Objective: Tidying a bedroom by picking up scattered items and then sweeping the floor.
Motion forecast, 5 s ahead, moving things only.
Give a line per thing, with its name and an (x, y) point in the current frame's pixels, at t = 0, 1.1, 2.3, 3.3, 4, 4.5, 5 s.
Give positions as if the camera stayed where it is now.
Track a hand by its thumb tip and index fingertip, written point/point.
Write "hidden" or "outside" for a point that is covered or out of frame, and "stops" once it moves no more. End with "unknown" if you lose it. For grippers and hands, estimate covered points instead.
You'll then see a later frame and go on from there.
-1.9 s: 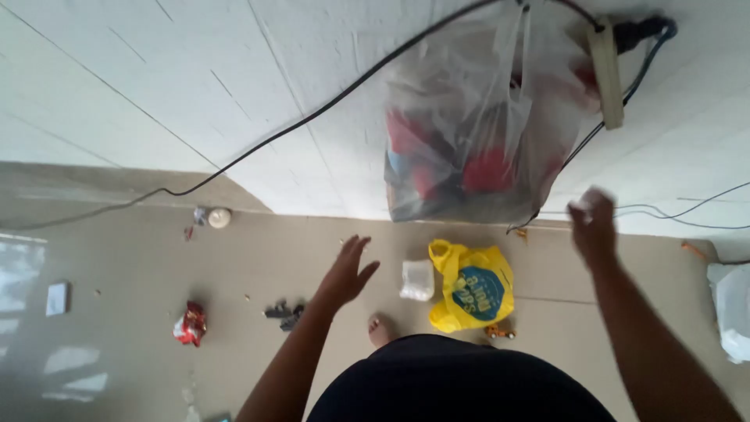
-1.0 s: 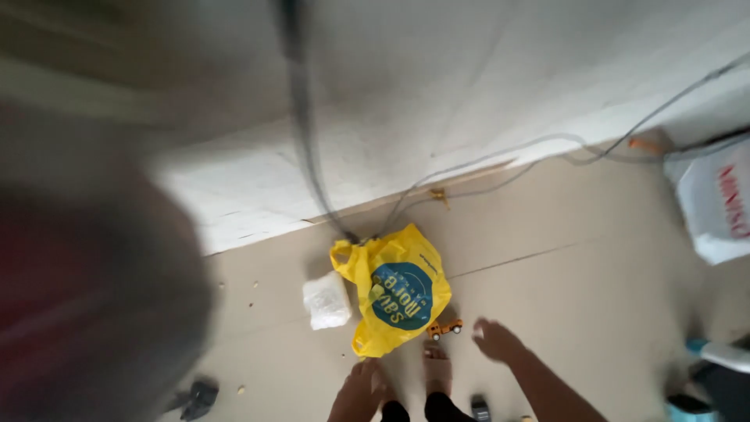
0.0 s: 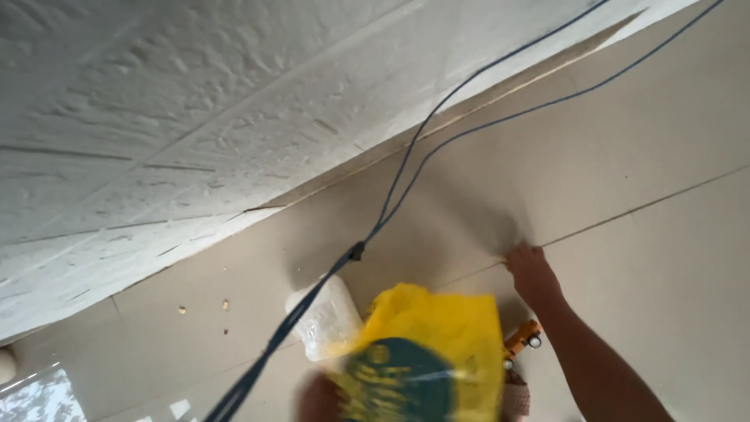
yellow plastic shopping bag: hidden outside hidden hidden outside (630, 393) (698, 331)
orange toy truck: (521, 339) (521, 339) (521, 339) (521, 339) (521, 339) (521, 339) (618, 214)
right hand: (515, 262)/(508, 254) outside unknown

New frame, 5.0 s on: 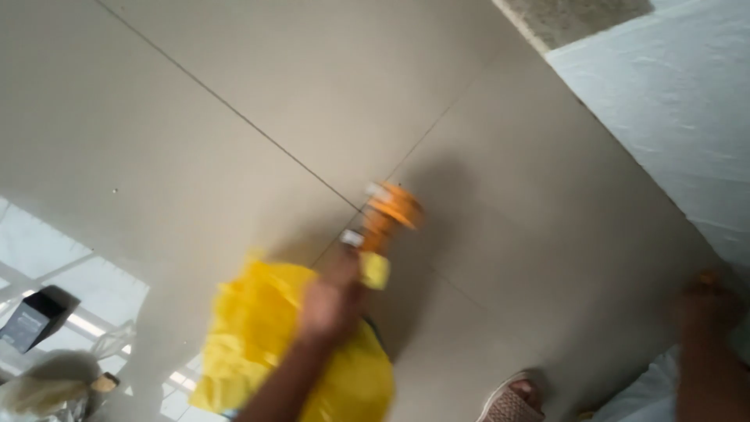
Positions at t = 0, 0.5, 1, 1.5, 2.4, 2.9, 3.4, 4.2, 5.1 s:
yellow plastic shopping bag: (281, 342) outside hidden hidden hidden hidden hidden hidden hidden
orange toy truck: (384, 217) (496, 396) hidden hidden hidden hidden hidden hidden hidden
left hand: (355, 284)/(357, 261) outside unknown
right hand: (693, 272)/(699, 273) (513, 376)/(472, 369) unknown

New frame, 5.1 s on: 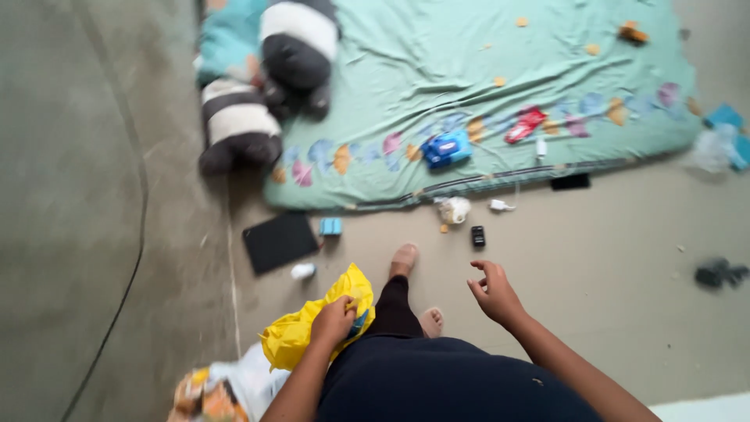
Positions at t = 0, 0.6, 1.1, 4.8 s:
yellow plastic shopping bag: (319, 322) (452, 200) (610, 196) hidden
black plastic toy part: (720, 274) (720, 274) (720, 274) (742, 214)
left hand: (355, 306)/(351, 299) (476, 194)/(476, 186) (638, 201)/(640, 192) unknown
right hand: (470, 281)/(474, 263) (578, 253)/(592, 242) (728, 281)/(724, 274) (744, 215)/outside

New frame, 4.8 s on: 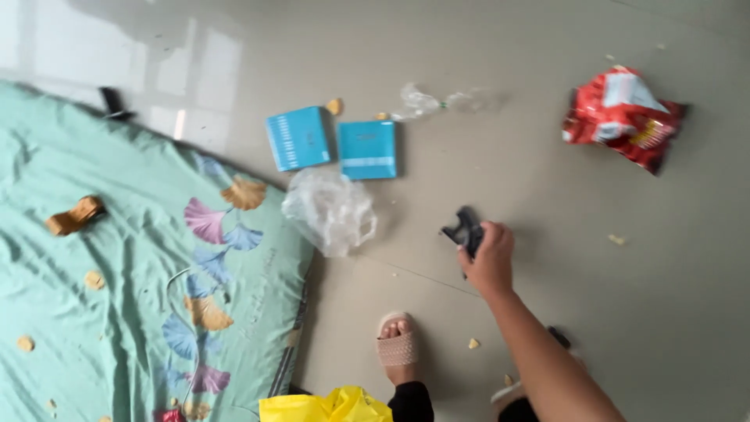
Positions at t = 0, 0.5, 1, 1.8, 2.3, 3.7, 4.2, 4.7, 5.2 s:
yellow plastic shopping bag: hidden hidden (438, 352) outside outside stops
black plastic toy part: (464, 233) (459, 324) outside outside outside (226, 411) outside outside outside
orange toy truck: (75, 216) (75, 216) (75, 216) (75, 216) (75, 216) (198, 253) outside outside outside
right hand: (465, 248)/(487, 225) (457, 330)/(469, 297) outside outside outside (174, 264)/(178, 247) outside outside outside

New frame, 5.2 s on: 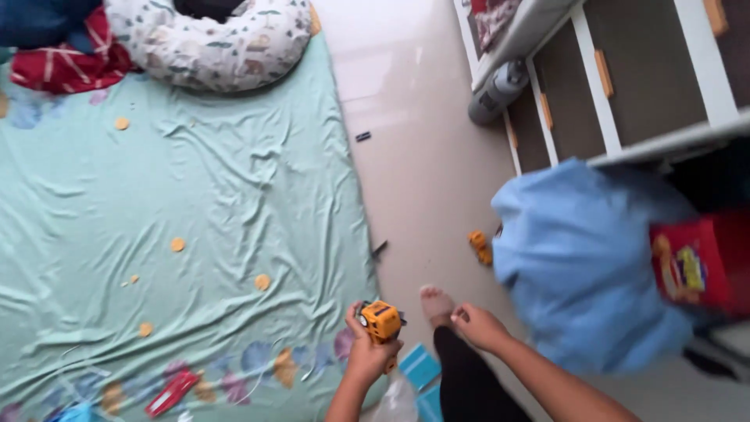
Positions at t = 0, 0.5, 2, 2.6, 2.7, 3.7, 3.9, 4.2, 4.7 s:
black plastic toy part: (400, 319) hidden hidden outside outside outside outside outside outside
orange toy truck: (381, 325) (403, 228) (356, 330) outside outside outside outside outside outside
orange toy construction vehicle: (480, 247) (480, 247) (435, 291) (381, 319) (369, 346) outside outside outside outside
left hand: (398, 339)/(356, 302) (397, 267)/(391, 249) (382, 345)/(373, 337) outside outside outside outside outside outside
right hand: (452, 316)/(456, 313) (470, 249)/(485, 235) (432, 278)/(431, 263) (389, 327)/(375, 302) (374, 352)/(360, 330) outside outside outside outside

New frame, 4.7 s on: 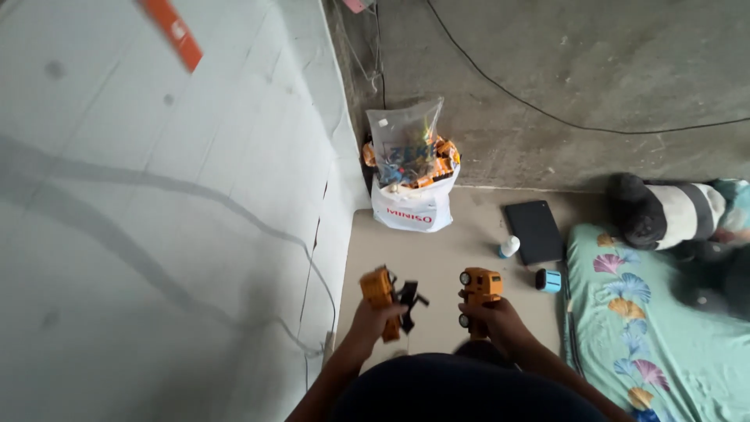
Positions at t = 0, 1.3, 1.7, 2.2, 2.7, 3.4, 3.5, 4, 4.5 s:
black plastic toy part: (409, 302) (402, 128) hidden hidden hidden hidden hidden hidden hidden
orange toy truck: (381, 298) (387, 129) hidden hidden hidden hidden hidden hidden hidden
left hand: (404, 311)/(395, 304) (403, 129)/(390, 128) (393, 102)/(393, 97) (393, 150)/(393, 135) (419, 163)/(426, 151) (530, 247)/(541, 246) (542, 260)/(553, 258) (559, 245)/(548, 243) (522, 228)/(522, 221)
right hand: (463, 306)/(461, 298) (428, 121)/(422, 98) (432, 124)/(427, 119) (429, 102)/(429, 98) (478, 153)/(489, 144) (539, 344)/(556, 359) (540, 367)/(558, 382) (575, 374)/(572, 377) (535, 284)/(548, 290)

